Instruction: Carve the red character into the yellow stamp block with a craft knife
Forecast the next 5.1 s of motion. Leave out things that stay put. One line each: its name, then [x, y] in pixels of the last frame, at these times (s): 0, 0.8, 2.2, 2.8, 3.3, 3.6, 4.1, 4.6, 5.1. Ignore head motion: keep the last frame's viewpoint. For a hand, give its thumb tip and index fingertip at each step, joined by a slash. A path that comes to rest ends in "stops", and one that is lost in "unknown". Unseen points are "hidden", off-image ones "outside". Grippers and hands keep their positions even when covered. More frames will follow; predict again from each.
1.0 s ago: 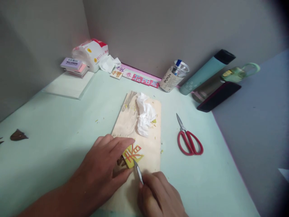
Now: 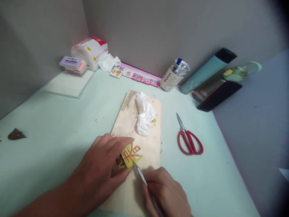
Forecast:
silver craft knife: [150, 193] [158, 189] [164, 189] [165, 188] [156, 190] [157, 190] [159, 189] [157, 191] [164, 189]
right hand: [148, 179]/[145, 195] [150, 174]/[149, 187] [150, 170]/[152, 187] [149, 170]/[153, 186] [149, 175]/[147, 190] [151, 175]/[150, 191] [151, 174]/[155, 191] [150, 174]/[148, 188] [152, 173]/[154, 185]

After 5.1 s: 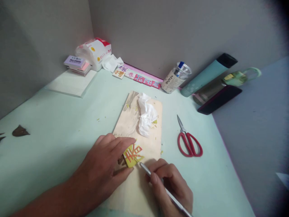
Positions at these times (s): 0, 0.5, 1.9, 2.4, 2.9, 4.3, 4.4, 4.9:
silver craft knife: [165, 189] [180, 187] [166, 187] [167, 188] [168, 188] [168, 185] [168, 185] [170, 186]
left hand: [127, 160]/[137, 143] [127, 159]/[135, 142] [125, 160]/[133, 142] [124, 161]/[132, 141] [125, 159]/[132, 141] [124, 155]/[133, 143] [124, 155]/[133, 143] [122, 159]/[132, 144]
right hand: [153, 173]/[155, 186] [148, 166]/[151, 174] [143, 162]/[145, 176] [142, 162]/[148, 176] [144, 164]/[149, 178] [142, 164]/[152, 175] [142, 165]/[152, 176] [145, 163]/[153, 177]

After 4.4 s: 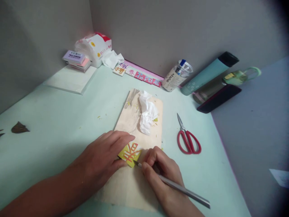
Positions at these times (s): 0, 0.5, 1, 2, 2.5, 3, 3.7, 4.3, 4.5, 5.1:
yellow stamp block with red character: [131, 154] [130, 153] [128, 156] [128, 159] [127, 159] [128, 161] [129, 160] stops
silver craft knife: [169, 181] [171, 182] [172, 181] [172, 190] [169, 191] [170, 186] [168, 190] [171, 186] [170, 180] [177, 170]
left hand: [125, 152]/[134, 141] [124, 156]/[134, 142] [119, 166]/[131, 143] [120, 163]/[133, 145] [120, 163]/[133, 145] [121, 169]/[130, 150] [123, 166]/[134, 141] [123, 165]/[133, 148] [122, 166]/[132, 152] [123, 160]/[138, 147]
right hand: [143, 162]/[153, 173] [146, 160]/[154, 173] [146, 159]/[155, 173] [145, 160]/[155, 175] [145, 163]/[155, 178] [146, 161]/[155, 176] [144, 160]/[149, 178] [147, 161]/[149, 172] [145, 158]/[150, 166] [150, 153]/[153, 156]

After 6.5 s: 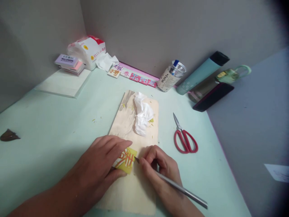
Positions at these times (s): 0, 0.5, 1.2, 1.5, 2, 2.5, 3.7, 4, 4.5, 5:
yellow stamp block with red character: [125, 160] [124, 160] [127, 165] [126, 166] [125, 164] [126, 156] [120, 157] [122, 158] stops
silver craft knife: [168, 180] [168, 183] [168, 180] [156, 190] [147, 192] [182, 186] [174, 173] [164, 176] [143, 188] [166, 170]
left hand: [119, 162]/[131, 147] [121, 162]/[131, 147] [126, 171]/[131, 148] [124, 164]/[131, 148] [123, 164]/[133, 152] [121, 161]/[129, 137] [111, 161]/[128, 141] [116, 164]/[132, 149] [120, 161]/[133, 144] [117, 162]/[133, 143]
right hand: [142, 158]/[152, 171] [142, 161]/[151, 172] [142, 157]/[151, 172] [139, 161]/[143, 180] [139, 168]/[137, 188] [151, 154]/[159, 169] [144, 154]/[156, 166] [138, 157]/[149, 170] [134, 163]/[134, 183] [142, 147]/[149, 158]

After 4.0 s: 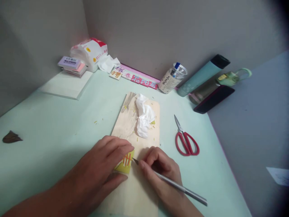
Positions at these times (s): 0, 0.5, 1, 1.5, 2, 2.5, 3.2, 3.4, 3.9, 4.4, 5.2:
silver craft knife: [167, 180] [146, 192] [168, 173] [167, 175] [165, 176] [154, 191] [167, 176] [165, 176] [162, 189] [166, 178] [164, 178]
left hand: [118, 166]/[134, 152] [121, 163]/[135, 147] [118, 164]/[136, 145] [117, 165]/[135, 149] [117, 164]/[134, 151] [119, 165]/[135, 150] [117, 164]/[134, 155] [118, 164]/[134, 157] [118, 164]/[133, 159] [118, 163]/[132, 159] [118, 163]/[130, 163]
right hand: [140, 160]/[152, 173] [136, 166]/[136, 187] [144, 150]/[151, 161] [142, 154]/[150, 165] [139, 161]/[150, 172] [139, 167]/[143, 186] [141, 159]/[152, 173] [139, 160]/[149, 172] [142, 162]/[146, 178] [140, 162]/[150, 175] [139, 163]/[149, 173]

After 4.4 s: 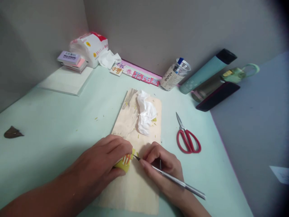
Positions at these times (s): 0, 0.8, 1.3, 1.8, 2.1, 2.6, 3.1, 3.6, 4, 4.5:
silver craft knife: [167, 175] [166, 175] [166, 177] [166, 178] [166, 178] [165, 181] [166, 182] [165, 183] [161, 192] [159, 201]
left hand: [119, 159]/[133, 155] [119, 160]/[131, 159] [120, 161]/[132, 156] [119, 159]/[133, 154] [120, 159]/[134, 154] [118, 162]/[130, 144] [117, 162]/[129, 146] [119, 162]/[130, 145] [120, 161]/[131, 147] [123, 163]/[130, 148]
right hand: [141, 159]/[151, 172] [140, 159]/[150, 169] [140, 160]/[152, 170] [140, 158]/[150, 170] [140, 158]/[151, 170] [139, 163]/[149, 174] [140, 164]/[150, 175] [139, 165]/[149, 177] [140, 164]/[145, 181] [140, 168]/[138, 181]

